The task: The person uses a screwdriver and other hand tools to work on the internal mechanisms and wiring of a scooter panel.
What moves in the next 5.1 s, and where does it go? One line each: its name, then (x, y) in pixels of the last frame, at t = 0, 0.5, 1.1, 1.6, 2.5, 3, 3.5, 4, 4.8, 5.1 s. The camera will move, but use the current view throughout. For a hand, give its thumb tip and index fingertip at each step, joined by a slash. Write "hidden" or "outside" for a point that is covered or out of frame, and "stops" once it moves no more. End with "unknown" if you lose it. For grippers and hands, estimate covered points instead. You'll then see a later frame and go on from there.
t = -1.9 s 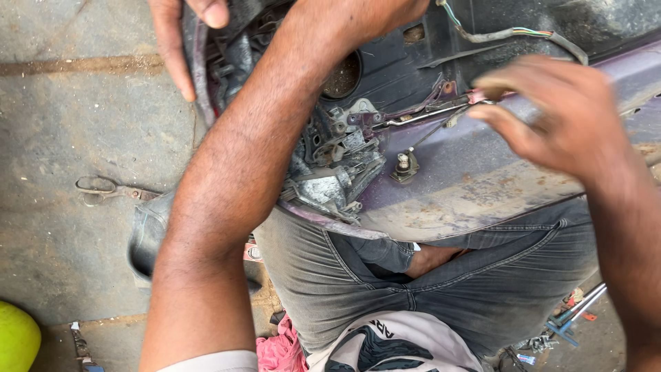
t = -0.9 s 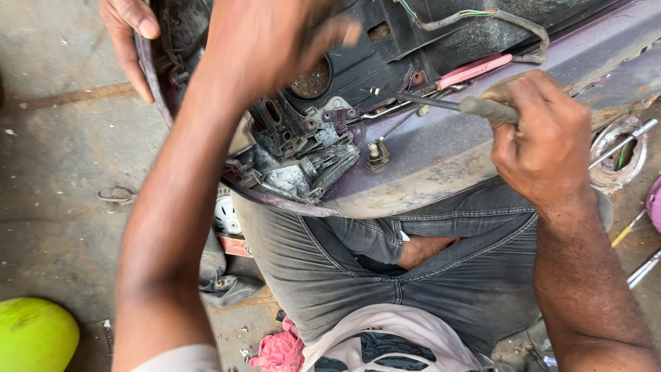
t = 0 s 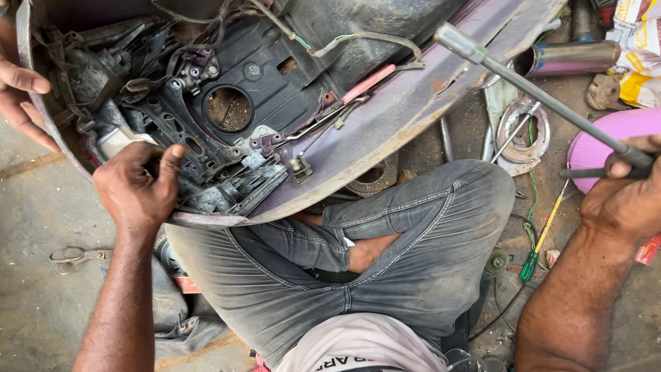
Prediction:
purple scooter body panel: (294, 72) (298, 77) (287, 80) (288, 79) (280, 59) (271, 53) (283, 57) (297, 61) (322, 51) (322, 51)
grey-handled screwdriver: (594, 173) (566, 193) hidden hidden hidden hidden hidden hidden hidden hidden
metal T-handle socket wrench: (547, 98) (564, 149) (497, 131) (493, 131) (482, 123) stops
green-handled screwdriver with yellow shaft: (543, 235) (543, 235) (543, 235) (543, 235) (543, 235) (543, 235) (537, 217) (560, 235) (476, 225) (333, 356)
left hand: (178, 146)/(160, 167) (155, 147)/(149, 161) (162, 139)/(145, 168) (149, 156)/(144, 172) (148, 149)/(143, 164) (138, 141)/(130, 151) unknown
right hand: outside/(643, 154) (650, 161)/(625, 162) (539, 142)/(537, 142) (514, 147)/(515, 147) (486, 160)/(486, 154) (512, 196)/(508, 191) (511, 245)/(522, 243) (533, 244)/(543, 246) (546, 224)/(527, 193) (429, 244)/(406, 231)

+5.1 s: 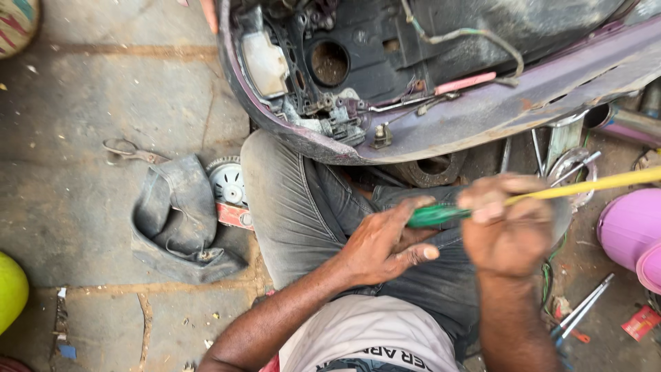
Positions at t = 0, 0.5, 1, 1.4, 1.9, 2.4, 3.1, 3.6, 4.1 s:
purple scooter body panel: (413, 52) (413, 52) (413, 52) (413, 52) (413, 52) (413, 52) (413, 52) (413, 52) (414, 81)
green-handled screwdriver with yellow shaft: (522, 199) outside outside outside outside outside (611, 191) (508, 116) (459, 99)
left hand: (433, 250)/(426, 204) (462, 295)/(448, 277) (424, 302)/(402, 269) (431, 296)/(409, 264) (426, 298)/(402, 272) (468, 272)/(482, 241) (430, 173)/(415, 163) (372, 104)/(358, 85) (325, 92)/(325, 88)
right hand: (535, 204)/(518, 186) (579, 249)/(547, 234) (511, 276)/(516, 270) (545, 272)/(522, 271) (498, 270)/(497, 267) (464, 244)/(457, 232) (632, 201)/(627, 193) (525, 159)/(516, 136) (487, 136)/(480, 122)

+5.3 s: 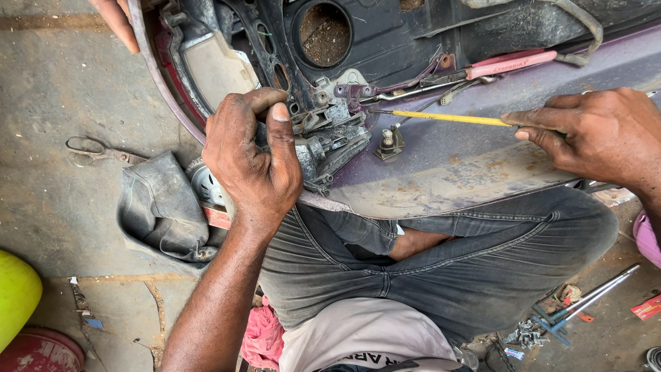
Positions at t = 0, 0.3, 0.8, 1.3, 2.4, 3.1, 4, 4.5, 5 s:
purple scooter body panel: (418, 62) (416, 64) (418, 67) (416, 66) (401, 1) (427, 28) stops
green-handled screwdriver with yellow shaft: (480, 121) (481, 124) (481, 122) (483, 121) (478, 118) (480, 93) (479, 100) (481, 106) (479, 97)
left hand: (281, 104)/(281, 103) (281, 104)/(280, 103) (282, 104)/(281, 104) (280, 104)/(278, 106) (293, 117)/(289, 118) (384, 114)/(408, 87) (459, 120)/(455, 112) (456, 116)/(462, 108) (455, 115)/(467, 96)
right hand: (522, 140)/(517, 123) (520, 140)/(516, 122) (521, 141)/(515, 121) (518, 133)/(509, 117) (507, 131)/(516, 116) (509, 111)/(514, 89) (508, 113)/(523, 109) (506, 108)/(529, 112) (507, 90)/(525, 97)

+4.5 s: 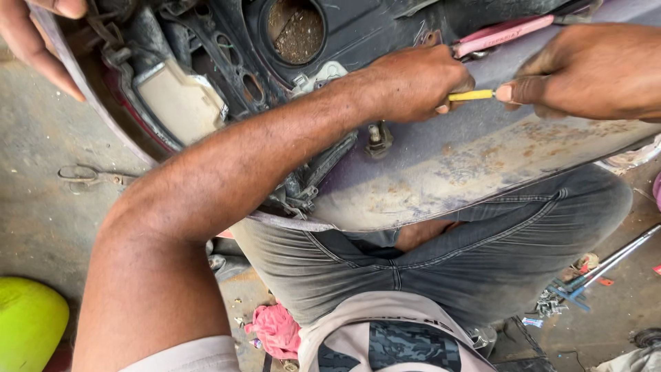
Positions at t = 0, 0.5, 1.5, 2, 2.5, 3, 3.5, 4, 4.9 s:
green-handled screwdriver with yellow shaft: (475, 95) (472, 84) (468, 85) (471, 88) (463, 85) (467, 74) (459, 85) (465, 80) (472, 71)
left hand: (448, 109)/(454, 98) (447, 108)/(460, 84) (450, 109)/(463, 83) (442, 99)/(464, 89) (434, 100)/(453, 84) (435, 89)/(448, 76) (438, 102)/(442, 89) (455, 92)/(457, 77) (463, 94)/(468, 65)
right hand: (504, 96)/(531, 96) (503, 75)/(525, 79) (513, 89)/(509, 58) (517, 103)/(508, 65) (504, 92)/(515, 83) (491, 85)/(520, 78) (492, 95)/(497, 67) (526, 76)/(514, 68) (527, 52)/(528, 46)

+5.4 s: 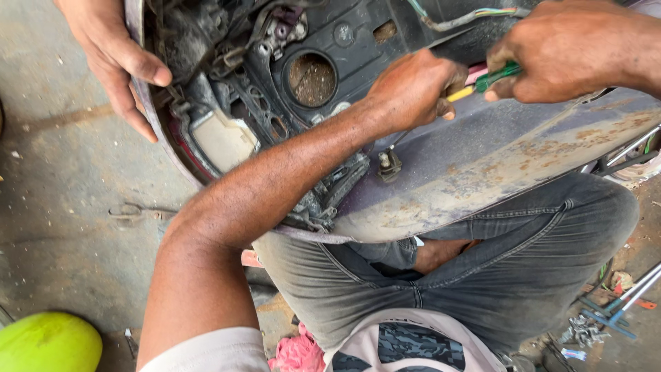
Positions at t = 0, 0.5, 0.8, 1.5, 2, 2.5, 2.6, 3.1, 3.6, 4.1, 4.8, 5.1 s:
green-handled screwdriver with yellow shaft: (461, 94) (453, 93) (457, 97) (454, 81) (457, 118) (456, 121) (455, 121) (456, 122) (456, 125) (458, 127) (463, 127) (463, 131)
left hand: (452, 114)/(452, 91) (448, 119)/(454, 90) (439, 116)/(445, 94) (431, 99)/(437, 76) (428, 141)/(433, 122) (428, 140)/(433, 126) (428, 140)/(434, 126) (426, 142)/(434, 125) (426, 144)/(434, 129) (425, 145)/(433, 130) (438, 144)/(452, 129) (450, 148)/(456, 135)
right hand: (499, 92)/(513, 70) (486, 89)/(489, 62) (492, 105)/(477, 67) (500, 94)/(490, 66) (498, 131)/(489, 99) (491, 132)/(490, 100) (490, 132)/(489, 101) (489, 136)/(490, 106) (488, 139)/(491, 107) (489, 141)/(493, 110) (490, 141)/(502, 123) (490, 107)/(499, 93)

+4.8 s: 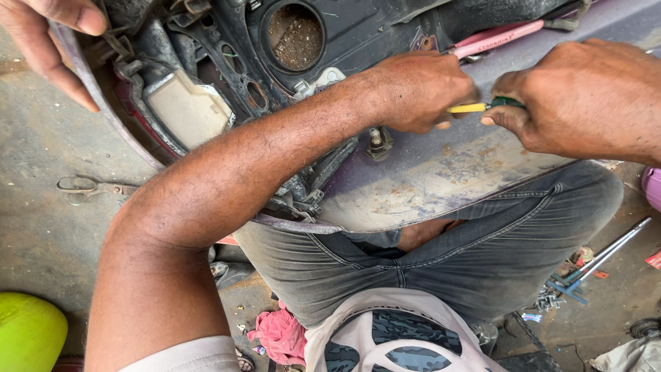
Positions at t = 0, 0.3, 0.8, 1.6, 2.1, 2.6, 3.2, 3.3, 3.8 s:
green-handled screwdriver with yellow shaft: (470, 109) (473, 114) (471, 118) (465, 127) (463, 131) (460, 136) (466, 131) (467, 131) (502, 142)
left hand: (441, 127)/(457, 110) (454, 131)/(461, 116) (452, 131)/(464, 121) (445, 140)/(461, 126) (443, 145)/(454, 130) (437, 148)/(450, 136) (441, 143)/(453, 131) (444, 146)/(453, 136) (511, 157)/(517, 144)
right hand: (500, 125)/(513, 106) (512, 90)/(522, 74) (655, 135)/(578, 145) (631, 104)/(580, 155) (636, 132)/(578, 167) (634, 146)/(577, 179) (644, 147)/(582, 161) (658, 151)/(581, 166) (655, 176)/(574, 185)

